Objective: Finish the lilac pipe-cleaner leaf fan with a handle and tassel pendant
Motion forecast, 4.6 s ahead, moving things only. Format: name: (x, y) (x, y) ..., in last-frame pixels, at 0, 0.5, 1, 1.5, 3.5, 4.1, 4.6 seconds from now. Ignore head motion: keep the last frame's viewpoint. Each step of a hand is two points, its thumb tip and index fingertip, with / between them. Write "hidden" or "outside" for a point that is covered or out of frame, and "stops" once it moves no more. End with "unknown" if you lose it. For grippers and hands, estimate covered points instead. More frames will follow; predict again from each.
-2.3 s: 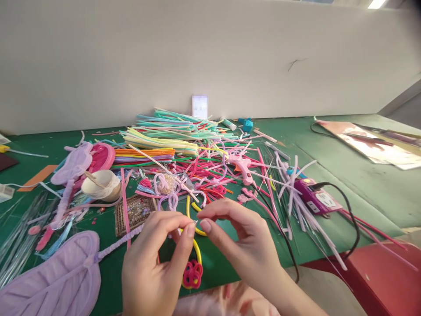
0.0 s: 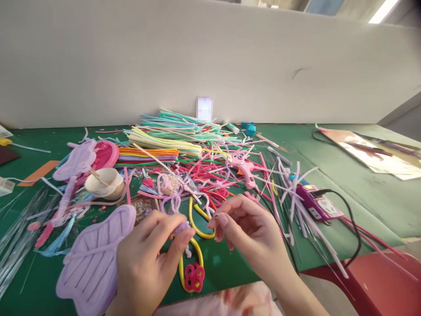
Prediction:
lilac pipe-cleaner leaf fan: (95, 256) (120, 244) (121, 237) (121, 238) hidden (142, 233) (111, 237)
pale blue tassel pendant: hidden hidden hidden hidden (227, 238) (220, 234) (215, 231)
left hand: (185, 225)/(187, 223) (196, 220)/(201, 214) (200, 219)/(205, 215) (196, 212)/(202, 220) unknown
right hand: (216, 215)/(217, 221) (219, 218)/(219, 214) (217, 215)/(216, 210) (215, 217)/(212, 209) (231, 216)/(225, 222) (175, 291)/(188, 275) (215, 215)/(215, 223)

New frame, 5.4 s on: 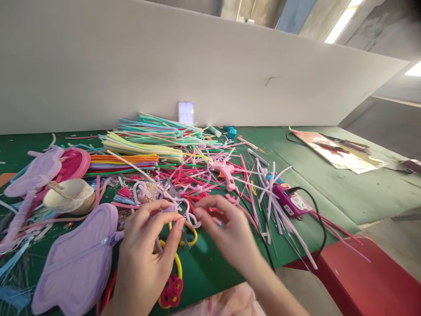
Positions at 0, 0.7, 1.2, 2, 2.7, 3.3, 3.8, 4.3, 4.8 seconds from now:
lilac pipe-cleaner leaf fan: (78, 261) (77, 258) (69, 266) (75, 262) stops
pink hot glue gun: (224, 170) (254, 147) (233, 189) (229, 196) stops
left hand: (176, 221)/(180, 221) (176, 222)/(181, 223) (164, 225)/(170, 224) (169, 222)/(174, 221) stops
right hand: (202, 203)/(202, 206) (251, 161)/(260, 154) (227, 200)/(245, 214) (230, 208)/(250, 224) (235, 210)/(254, 229) (237, 209)/(256, 229) stops

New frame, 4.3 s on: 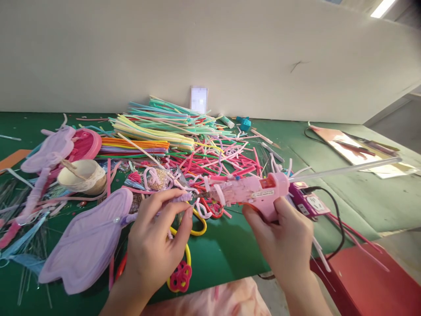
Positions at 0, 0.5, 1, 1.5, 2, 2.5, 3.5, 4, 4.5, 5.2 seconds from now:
pink hot glue gun: (251, 191) (252, 190) (251, 189) (252, 189) (253, 172) (251, 176) stops
pale blue tassel pendant: hidden hidden hidden hidden hidden hidden (217, 259) (226, 225) hidden hidden
left hand: (185, 210)/(188, 209) (184, 211)/(190, 210) (183, 211)/(189, 211) (184, 210)/(189, 210) (183, 210)/(189, 211) (179, 211)/(186, 212) (181, 214)/(188, 210) (182, 220)/(187, 223) (180, 219)/(187, 218) (179, 214)/(186, 205)
right hand: (255, 205)/(280, 229) (253, 204)/(279, 227) (252, 204)/(277, 226) (251, 205)/(276, 226) (243, 183)/(260, 193) (202, 205)/(202, 201) (192, 214)/(192, 220) (190, 222)/(192, 226) (200, 205)/(208, 211) (199, 206)/(208, 215)

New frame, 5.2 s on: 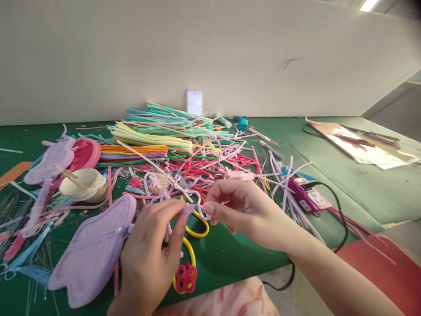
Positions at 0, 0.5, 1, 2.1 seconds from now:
lilac pipe-cleaner leaf fan: (94, 249) (22, 250) outside (42, 167)
pale blue tassel pendant: hidden hidden (206, 230) (212, 220)
left hand: (179, 218)/(185, 208) (167, 220)/(188, 209) (161, 183)/(150, 189) (183, 183)/(184, 195)
right hand: (197, 209)/(208, 217) (211, 207)/(215, 214) (208, 205)/(208, 214) (201, 187)/(202, 195)

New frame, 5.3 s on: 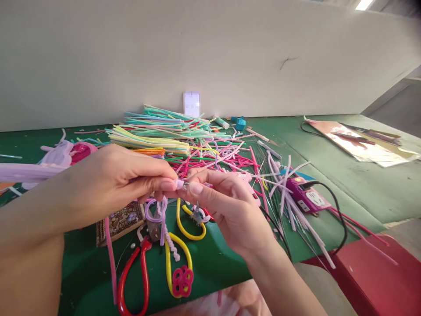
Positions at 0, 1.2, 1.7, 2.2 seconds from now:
pale blue tassel pendant: (198, 215) (195, 217) (194, 215) (178, 188)
right hand: (185, 184)/(190, 192) (187, 176)/(190, 185) (186, 175)/(190, 182) (193, 177)/(195, 182)

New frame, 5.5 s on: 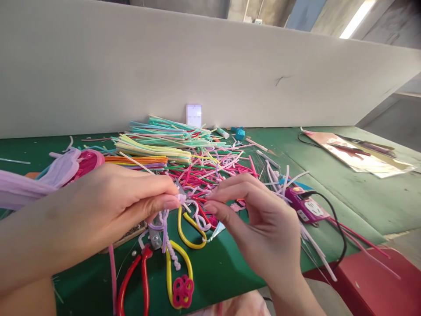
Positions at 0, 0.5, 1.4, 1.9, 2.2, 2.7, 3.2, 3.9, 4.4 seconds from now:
lilac pipe-cleaner leaf fan: hidden hidden (18, 213) (30, 221) hidden hidden hidden hidden hidden
pale blue tassel pendant: (218, 229) (226, 223) (214, 223) (206, 222) (208, 225) (214, 234) (217, 227) (204, 255) (191, 253)
right hand: (206, 202)/(210, 209) (202, 211)/(198, 211) (190, 204)/(196, 204) (200, 190)/(205, 192) (197, 197)/(199, 193) (196, 196)/(206, 195) (207, 182)/(218, 184) (180, 209)/(193, 203) (178, 199)/(185, 196)

